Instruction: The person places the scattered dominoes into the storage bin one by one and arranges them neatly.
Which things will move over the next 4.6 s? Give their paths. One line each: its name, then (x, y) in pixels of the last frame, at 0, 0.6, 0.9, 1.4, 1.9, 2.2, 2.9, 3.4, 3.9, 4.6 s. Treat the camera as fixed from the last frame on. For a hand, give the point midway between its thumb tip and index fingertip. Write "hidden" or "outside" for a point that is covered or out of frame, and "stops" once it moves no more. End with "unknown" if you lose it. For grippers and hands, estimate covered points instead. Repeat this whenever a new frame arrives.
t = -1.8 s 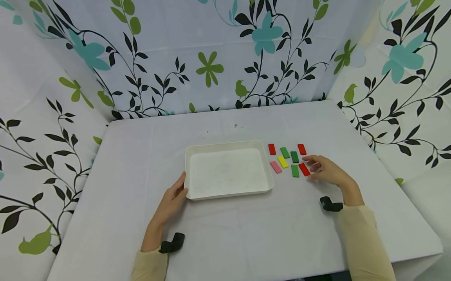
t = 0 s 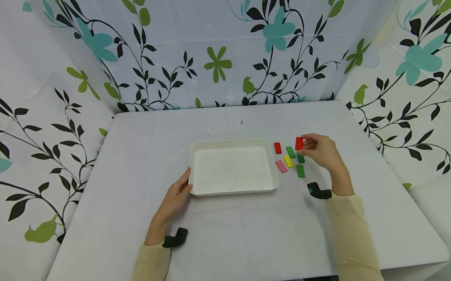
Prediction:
red domino: (299, 144) (244, 131) (222, 135) (203, 146) (200, 152) (198, 156) (197, 159) stops
right hand: (295, 144) (242, 132) (219, 136) (201, 147) (197, 153) (196, 157) (195, 160) (195, 160) (195, 160) (210, 143)

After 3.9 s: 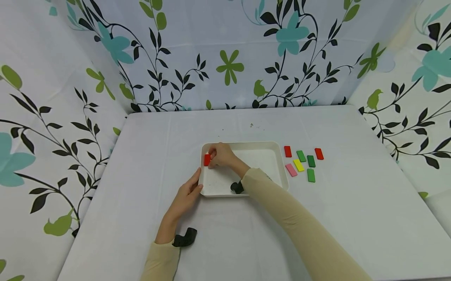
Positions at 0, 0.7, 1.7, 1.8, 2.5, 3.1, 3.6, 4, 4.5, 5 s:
red domino: (319, 154) (319, 154) (319, 154) (319, 154) (320, 153) (320, 152) (321, 151) (323, 147) (313, 130) (292, 121)
right hand: (206, 160) (221, 144) (317, 139) (318, 143) (315, 152) (315, 153) (315, 152) (317, 147) (309, 130) (288, 122)

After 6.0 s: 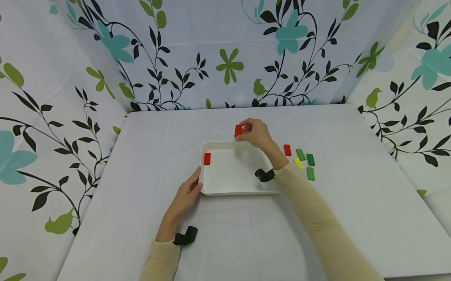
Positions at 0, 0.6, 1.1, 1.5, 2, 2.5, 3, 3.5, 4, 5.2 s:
red domino: (238, 131) (222, 144) (217, 150) (216, 155) (214, 157) stops
right hand: (234, 132) (218, 145) (214, 151) (213, 156) (211, 159) (210, 160) (210, 160) (210, 160) (210, 157) (296, 132)

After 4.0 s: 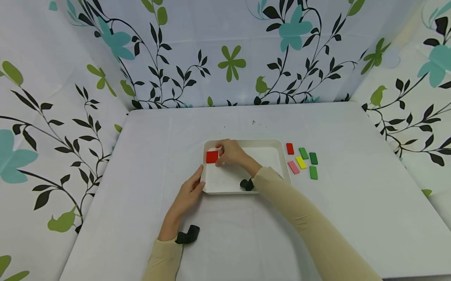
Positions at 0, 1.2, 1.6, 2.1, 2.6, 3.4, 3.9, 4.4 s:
dark green domino: (314, 158) (314, 158) (314, 158) (314, 158) (314, 158) (314, 158) (317, 156) (320, 148)
right hand: (212, 156) (300, 130) (312, 144) (315, 155) (312, 157) (311, 157) (313, 155) (317, 149)

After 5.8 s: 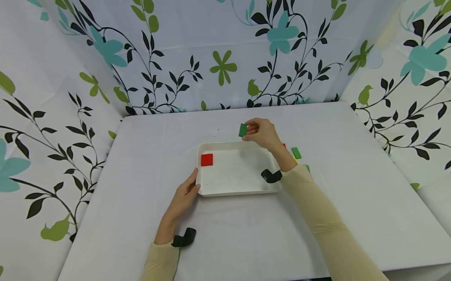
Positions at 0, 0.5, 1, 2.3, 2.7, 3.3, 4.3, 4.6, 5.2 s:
dark green domino: (242, 130) (226, 142) (220, 148) (217, 159) stops
right hand: (240, 132) (223, 143) (218, 150) (214, 161) (215, 161) (214, 161) (214, 161) (213, 161) (226, 144)

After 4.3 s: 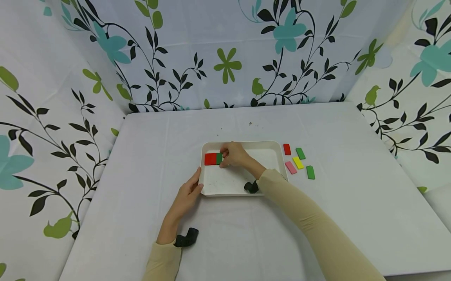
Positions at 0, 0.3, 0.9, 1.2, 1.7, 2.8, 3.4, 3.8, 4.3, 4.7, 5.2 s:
light green domino: (311, 173) (311, 173) (311, 173) (311, 173) (311, 173) (311, 172) (311, 171) (311, 157) (286, 136) (255, 132) (232, 144)
right hand: (217, 161) (216, 160) (230, 144) (261, 138) (304, 148) (305, 172) (305, 172) (304, 157) (282, 136) (250, 134) (228, 145)

